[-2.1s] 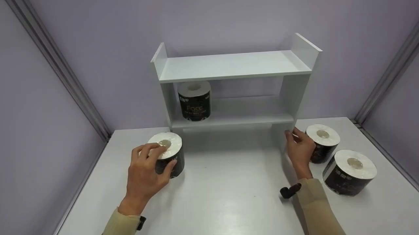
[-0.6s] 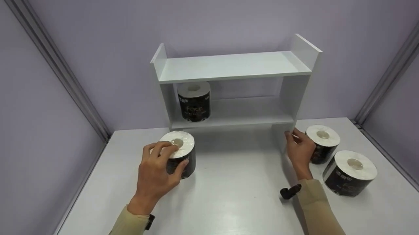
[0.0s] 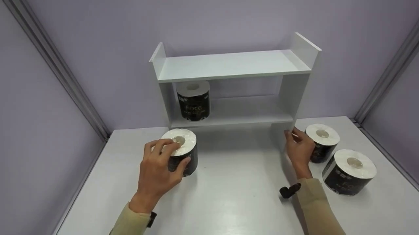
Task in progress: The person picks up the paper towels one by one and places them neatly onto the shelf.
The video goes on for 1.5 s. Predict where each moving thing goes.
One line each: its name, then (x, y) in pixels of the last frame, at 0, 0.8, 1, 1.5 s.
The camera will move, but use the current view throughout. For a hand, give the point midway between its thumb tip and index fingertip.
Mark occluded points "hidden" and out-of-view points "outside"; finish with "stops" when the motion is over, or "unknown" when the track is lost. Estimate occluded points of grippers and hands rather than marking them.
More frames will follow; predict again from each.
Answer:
toilet paper roll in black wrapper: (180, 153) (182, 150) (183, 148) (186, 146)
left hand: (186, 151) (188, 148) (190, 147) (192, 144)

